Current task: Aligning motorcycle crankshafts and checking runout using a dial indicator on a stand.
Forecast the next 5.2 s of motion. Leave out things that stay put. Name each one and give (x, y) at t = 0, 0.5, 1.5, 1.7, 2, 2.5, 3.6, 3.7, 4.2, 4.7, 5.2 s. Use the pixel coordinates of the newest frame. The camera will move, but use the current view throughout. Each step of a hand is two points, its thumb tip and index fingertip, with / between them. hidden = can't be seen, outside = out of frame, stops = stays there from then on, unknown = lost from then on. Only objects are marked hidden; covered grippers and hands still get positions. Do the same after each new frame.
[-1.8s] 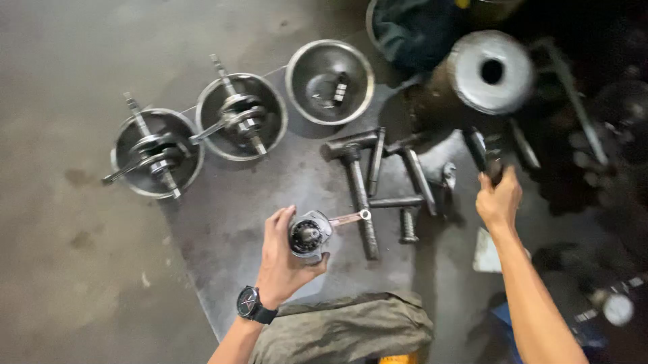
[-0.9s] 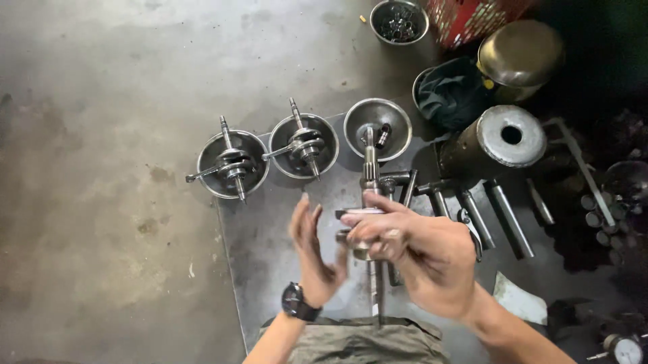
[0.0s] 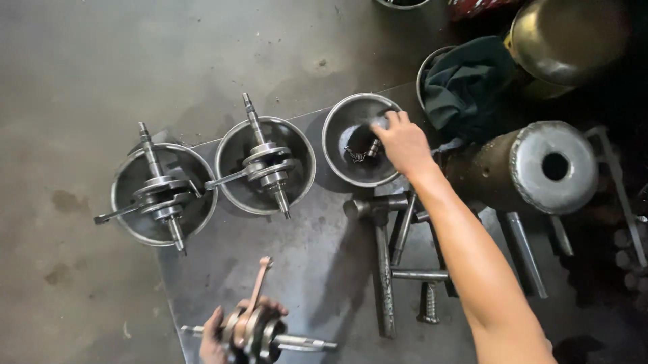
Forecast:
crankshaft with copper-coloured connecting rod: (255, 336) (248, 334) outside outside outside outside outside outside (342, 356) stops
small dark timing sprocket: (376, 129) (409, 192) outside outside outside outside outside outside outside outside outside
left hand: (217, 308)/(265, 306) (208, 312)/(248, 301) outside outside outside outside (370, 352)/(393, 347) (349, 328)/(370, 326) (340, 318)/(363, 319) stops
right hand: (388, 136)/(375, 123) (407, 210)/(408, 181) outside/(345, 362) outside/(345, 361) outside/(336, 363) (381, 341)/(369, 300) (397, 362)/(386, 328) outside/(445, 334) outside outside outside

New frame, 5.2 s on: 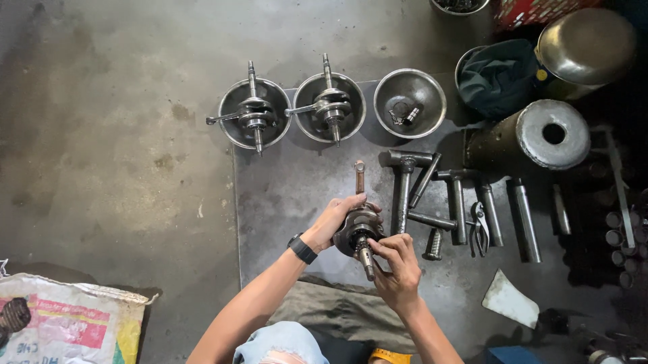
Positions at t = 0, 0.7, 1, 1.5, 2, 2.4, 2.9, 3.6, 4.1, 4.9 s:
right hand: (362, 255)/(371, 239) (360, 252)/(369, 237) (358, 251)/(369, 238) (357, 256)/(369, 243) (356, 259)/(369, 244) (352, 264)/(373, 239) (388, 245)/(393, 224) (356, 259)/(364, 238) (357, 261)/(365, 248) (360, 262)/(366, 250)

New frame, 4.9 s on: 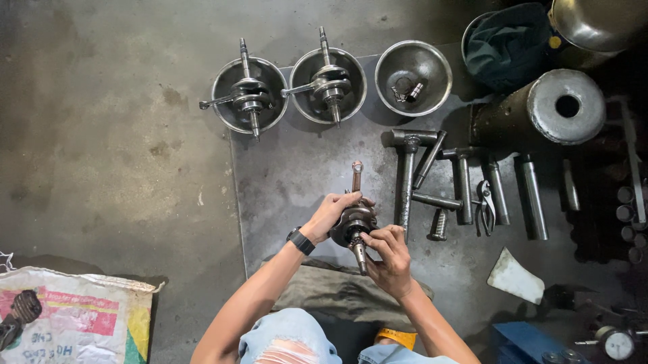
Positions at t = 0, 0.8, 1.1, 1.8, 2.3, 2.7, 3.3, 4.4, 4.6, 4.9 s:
crankshaft with copper-coloured connecting rod: (353, 224) (352, 225) (353, 224) (358, 225) (383, 200) (390, 201) (380, 190) (358, 205) (361, 201) (359, 192)
small dark timing sprocket: (356, 237) (356, 233) (355, 233) (360, 229) (389, 201) (392, 200) (375, 189) hidden hidden hidden
short capped steel driver tube: (498, 193) (498, 193) (498, 193) (498, 193) (498, 193) (498, 193) (517, 194) (377, 217) (360, 224) (354, 224)
left hand: (356, 194)/(370, 205) (354, 192)/(369, 206) (354, 191)/(370, 205) (352, 186)/(372, 201) (397, 230)/(379, 163) (401, 225)/(392, 166) (385, 214)/(375, 164) (372, 236)/(361, 188) (366, 229)/(358, 184) (367, 217)/(355, 176)
right hand: (359, 249)/(365, 237) (358, 246)/(364, 231) (361, 254)/(382, 224) (385, 161)/(375, 186) (436, 152)/(410, 171) (437, 156)/(411, 176) (504, 188)/(527, 188) (370, 232)/(387, 177) (458, 173)/(474, 160) (467, 176)/(481, 166)

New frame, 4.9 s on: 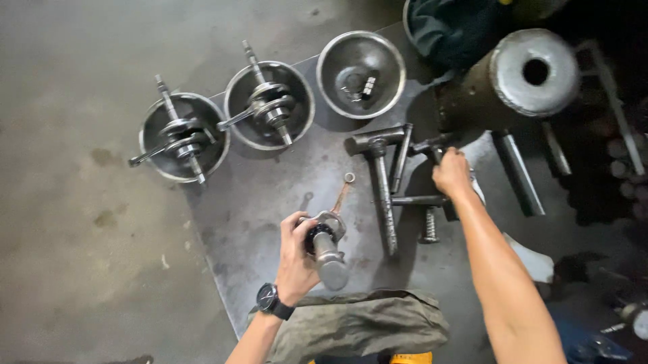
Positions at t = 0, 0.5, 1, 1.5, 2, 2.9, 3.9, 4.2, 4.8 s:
crankshaft with copper-coloured connecting rod: (323, 233) (328, 253) (333, 263) (331, 266) (333, 260) (335, 262) (334, 266) (330, 272) (335, 260)
short capped steel driver tube: (328, 260) (356, 244) (361, 250) (363, 260) (366, 262) (374, 266) (372, 275) (366, 290) (365, 274)
small steel hammer: (443, 167) (569, 238) (443, 257) (495, 297) (491, 249) (556, 331) (588, 332) (598, 333) hidden
left hand: (338, 256)/(312, 219) (346, 276)/(322, 235) (347, 286)/(325, 244) (348, 290)/(324, 246) (346, 289)/(329, 243) (347, 287)/(330, 245) (347, 292)/(332, 249) (344, 292)/(329, 251) (344, 284)/(330, 244)
right hand: (438, 167)/(450, 154) (564, 345)/(577, 277) outside outside outside/(523, 326) outside outside outside outside

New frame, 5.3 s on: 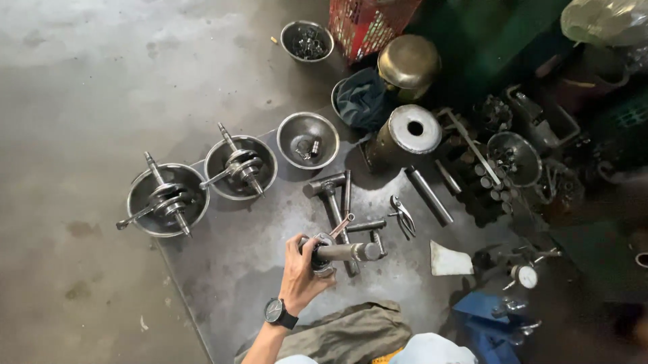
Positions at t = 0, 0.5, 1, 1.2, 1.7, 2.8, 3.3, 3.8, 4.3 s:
crankshaft with copper-coloured connecting rod: (320, 253) (321, 253) (321, 253) (322, 251) (321, 244) (328, 235) (321, 237) (324, 247) (350, 209)
small dark timing sprocket: hidden hidden hidden hidden hidden (325, 234) (317, 235) (323, 245) (357, 239)
short capped steel driver tube: (347, 253) (352, 244) (352, 247) (352, 246) (327, 241) (428, 192) (420, 188) stops
small steel hammer: hidden hidden hidden (505, 257) (404, 205) (383, 202) stops
left hand: (330, 275)/(317, 238) (330, 273)/(317, 236) (331, 275)/(316, 235) (332, 271)/(318, 233) (331, 261)/(310, 224) (340, 253)/(315, 210) (339, 254)/(302, 212) (345, 265)/(304, 216) (299, 220)/(268, 191)
right hand: (470, 291)/(471, 280) (516, 293)/(512, 278) (515, 287)/(512, 273) (515, 279)/(511, 267) (407, 211)/(411, 198) (427, 204)/(434, 201) (371, 233)/(366, 229) (360, 233)/(352, 232) (362, 206)/(352, 202)

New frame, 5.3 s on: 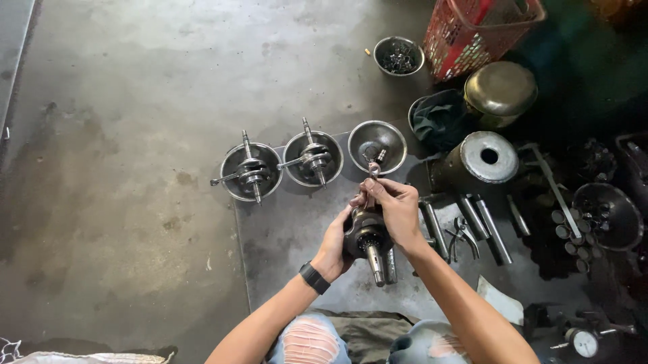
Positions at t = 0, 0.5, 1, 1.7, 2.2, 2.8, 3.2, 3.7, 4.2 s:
crankshaft with copper-coloured connecting rod: (369, 233) (367, 239) (310, 249) (334, 269) (321, 252) (336, 252) (354, 258) (349, 261) (350, 264)
small dark timing sprocket: (370, 243) (380, 267) (337, 249) (361, 278) (349, 252) (366, 256) (382, 261) (368, 260) hidden
left hand: (348, 205)/(366, 205) (337, 205)/(366, 203) (279, 228)/(304, 233) (301, 242)/(340, 251) (290, 235)/(317, 236) (313, 241)/(343, 237) (318, 245)/(341, 234) (311, 245)/(333, 236) (315, 250)/(338, 239)
right hand: (370, 181)/(361, 188) (370, 217)/(364, 222) (383, 249)/(385, 226) (361, 316)/(360, 324) (374, 246)/(374, 246) (341, 257)/(346, 246) (376, 251)/(360, 243) (364, 288)/(361, 274) unknown

